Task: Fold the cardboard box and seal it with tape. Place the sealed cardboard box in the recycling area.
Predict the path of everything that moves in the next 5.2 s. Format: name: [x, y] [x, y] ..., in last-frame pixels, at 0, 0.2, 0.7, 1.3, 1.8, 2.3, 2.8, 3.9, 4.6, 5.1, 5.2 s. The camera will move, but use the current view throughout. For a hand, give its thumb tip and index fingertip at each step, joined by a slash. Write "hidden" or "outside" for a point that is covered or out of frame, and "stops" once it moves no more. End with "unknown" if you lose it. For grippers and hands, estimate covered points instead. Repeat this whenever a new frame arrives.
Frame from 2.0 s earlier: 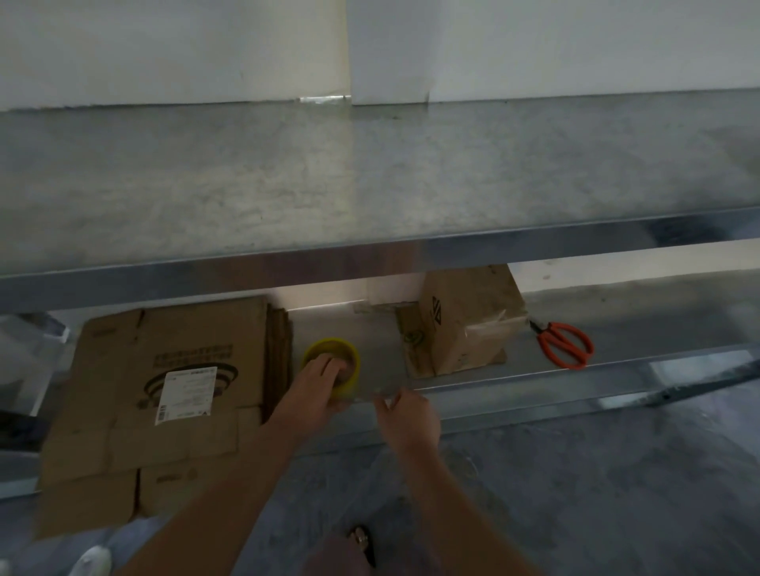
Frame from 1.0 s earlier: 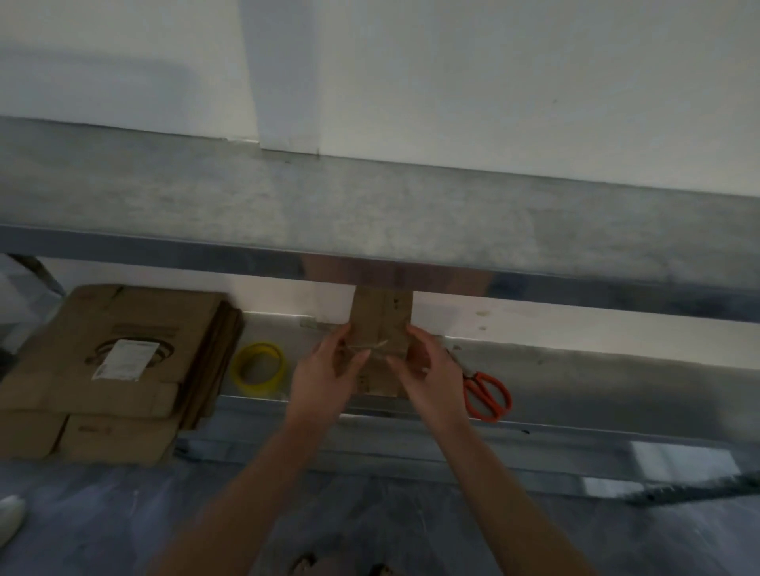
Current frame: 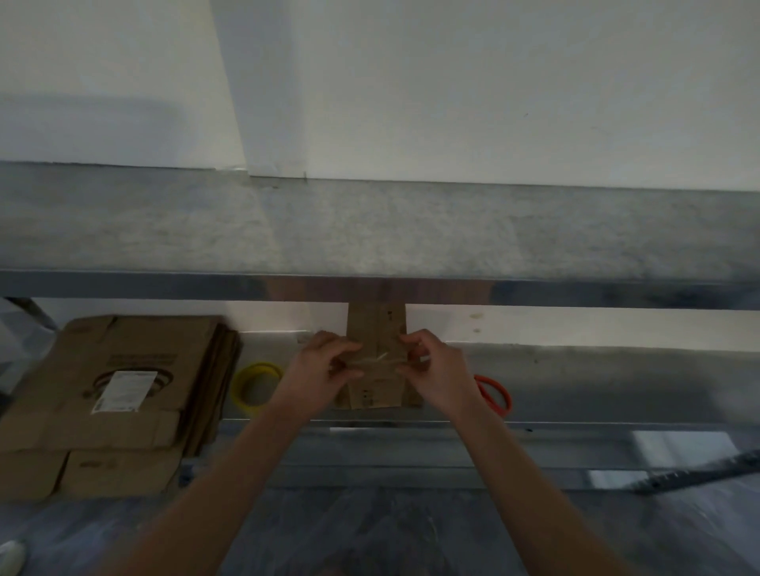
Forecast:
small narrow cardboard box with handwritten label: [376, 354] [379, 354] [368, 349] [385, 351] [391, 351] [432, 353] [656, 408] outside outside outside outside
left hand: [358, 374]/[360, 346] [360, 366]/[364, 341] [363, 370]/[339, 330] [336, 385]/[306, 345] [386, 440]/[364, 380] [368, 410]/[368, 366] [586, 461]/[590, 416] outside outside outside [740, 471]/[713, 419]
right hand: [394, 366]/[398, 340] [395, 361]/[401, 338] [388, 378]/[377, 384] [364, 415]/[424, 374] [367, 408]/[433, 367] [423, 430]/[484, 379] [676, 505]/outside outside outside outside outside

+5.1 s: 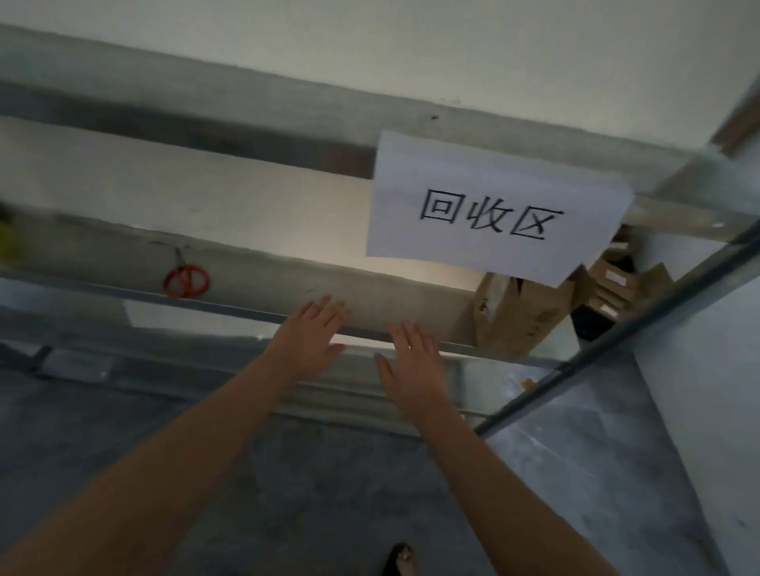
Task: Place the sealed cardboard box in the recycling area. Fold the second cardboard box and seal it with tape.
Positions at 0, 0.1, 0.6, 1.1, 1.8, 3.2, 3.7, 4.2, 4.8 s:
cardboard box with black logo and white label: outside outside outside outside outside [67, 243] [89, 234] [58, 226] [55, 226]
left hand: [345, 341]/[348, 304] [283, 332]/[286, 293] outside outside outside outside outside outside outside
right hand: [379, 352]/[393, 322] [318, 342]/[334, 308] outside outside outside [61, 259]/[114, 228] [63, 262]/[114, 230] [35, 243]/[69, 200] [0, 219]/[59, 205]

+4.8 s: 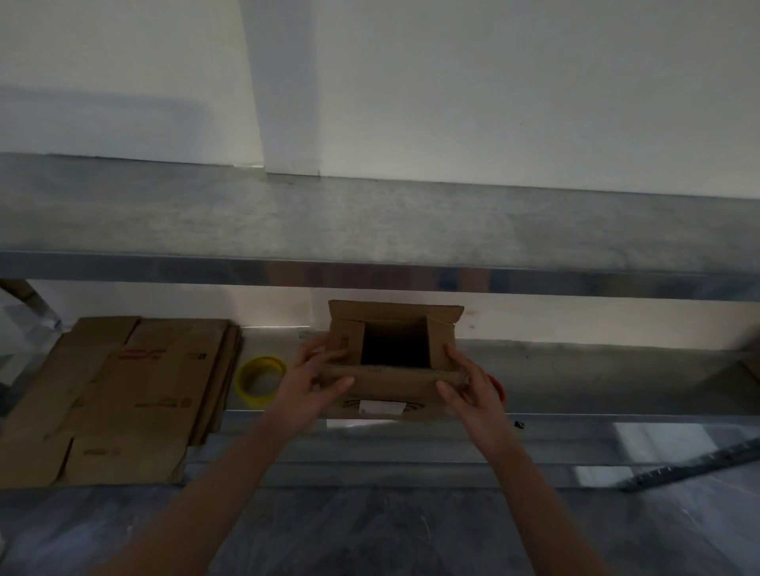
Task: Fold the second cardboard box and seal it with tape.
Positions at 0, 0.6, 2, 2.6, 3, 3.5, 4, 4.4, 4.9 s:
cardboard box with black logo and white label: [392, 361] [391, 378] stops
yellow tape roll: [261, 381] [261, 381] [261, 381] [261, 381] [261, 381] [261, 381] [231, 395] [278, 386] [266, 341]
left hand: [352, 381]/[345, 346] [350, 408]/[324, 347] [358, 381]/[344, 338] [336, 366]/[330, 320] [248, 405]/[251, 367] [247, 403]/[265, 383] [231, 401]/[249, 382] [291, 393]/[287, 366] [284, 351]/[276, 322]
right hand: [436, 382]/[445, 348] [438, 402]/[446, 366] [435, 367]/[436, 342] [398, 365]/[401, 333] [272, 411]/[275, 374] [294, 407]/[299, 400] [293, 400]/[295, 389] [343, 386]/[346, 386] [469, 335]/[469, 335]

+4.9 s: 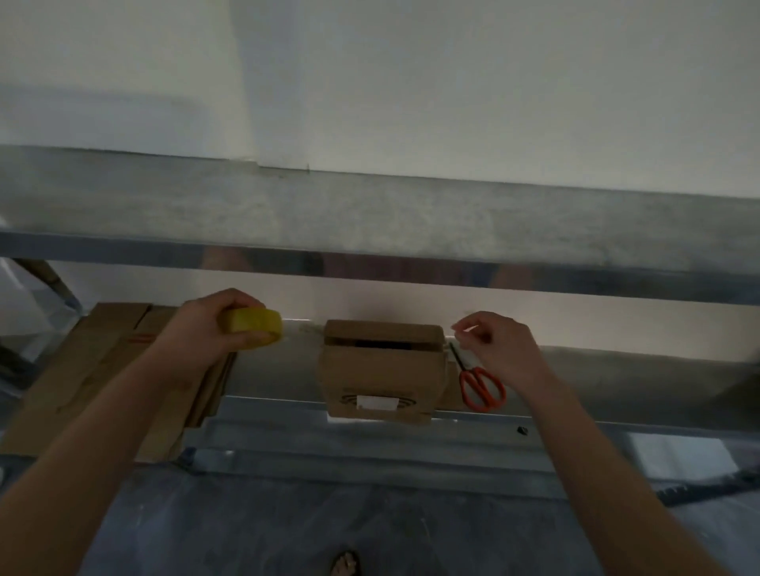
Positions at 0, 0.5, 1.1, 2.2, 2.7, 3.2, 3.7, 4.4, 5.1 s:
yellow tape roll: [251, 327] [339, 328] [336, 320] [315, 330] [311, 340] [341, 320] [348, 328] [356, 327] [359, 329]
left hand: [268, 337]/[262, 309] [338, 352]/[354, 321] [332, 347]/[344, 313] [333, 331]/[337, 309] [335, 337]/[335, 321] [357, 322]/[358, 300] [361, 329]/[365, 312] [371, 330]/[371, 309] [375, 334]/[375, 313]
right hand: [454, 331]/[455, 331] [366, 369]/[375, 324] [364, 342]/[371, 340] [416, 335]/[424, 340] [440, 336]/[448, 338] [456, 341]/[466, 343] [459, 341]/[466, 343] [438, 357]/[447, 348] [408, 364]/[431, 305]

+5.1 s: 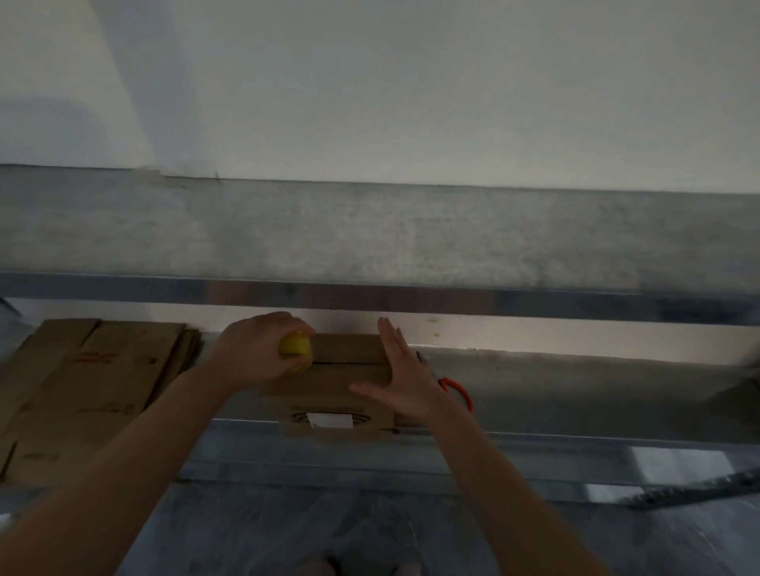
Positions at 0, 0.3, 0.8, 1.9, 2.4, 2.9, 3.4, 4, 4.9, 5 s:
yellow tape roll: [294, 350] [274, 360] [269, 353] [232, 345] [237, 365] [237, 376] [236, 386] [237, 383] [215, 391] [215, 384]
red-handled scissors: [454, 392] [454, 392] [454, 392] [454, 392] hidden hidden hidden [435, 390] [251, 466] [212, 476]
left hand: [311, 356]/[314, 331] [293, 355]/[293, 333] [285, 354]/[285, 323] [242, 356]/[238, 334] [248, 380]/[248, 358] [247, 380]/[248, 366] [244, 387]/[252, 364] [239, 391]/[248, 373] [231, 395]/[237, 372] [227, 395]/[232, 374]
right hand: [349, 387]/[381, 318] [351, 390]/[376, 331] [351, 399]/[373, 341] [352, 400]/[377, 334] [350, 397]/[378, 334] [352, 396]/[381, 336] [364, 393]/[393, 337] [439, 399]/[451, 389] [244, 489]/[267, 462] [206, 481]/[238, 469]

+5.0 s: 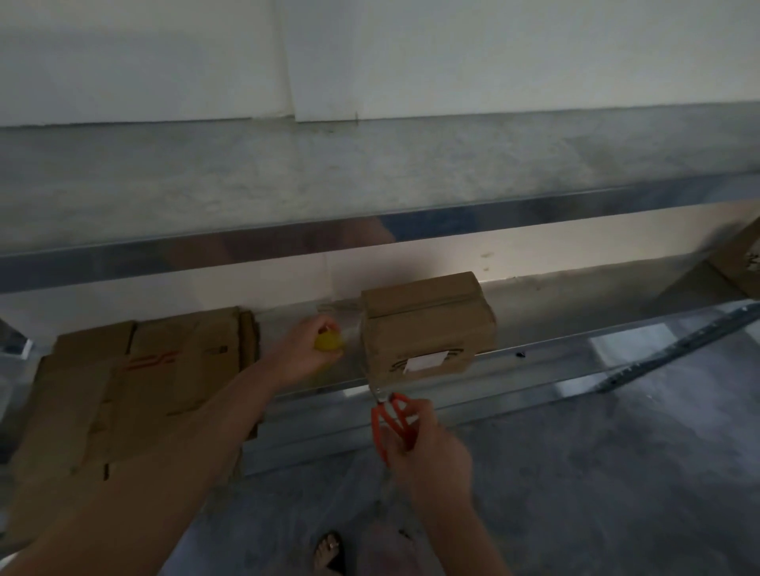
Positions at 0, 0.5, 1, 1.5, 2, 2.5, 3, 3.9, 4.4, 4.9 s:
yellow tape roll: [327, 347] [322, 345] [323, 343] [320, 340] [324, 346] [331, 349] [329, 356] [313, 350] [317, 338] [295, 346]
red-handled scissors: [389, 416] [373, 394] [375, 381] [374, 385] [484, 372] [514, 312] [507, 319] stops
left hand: [342, 354]/[339, 334] [338, 345]/[336, 327] [338, 345]/[337, 324] [333, 345]/[332, 328] [337, 349]/[335, 328] [344, 342]/[337, 329] [342, 346]/[335, 333] [329, 346]/[328, 326] [335, 340]/[332, 326] [305, 350]/[305, 337]
right hand: [382, 423]/[401, 408] [356, 384]/[367, 394] [383, 387]/[373, 381] [366, 376]/[383, 387] [480, 380]/[491, 362] [517, 320]/[527, 318] [519, 325]/[522, 314] [347, 337]/[362, 308] [353, 321]/[364, 308] [360, 330]/[365, 308]

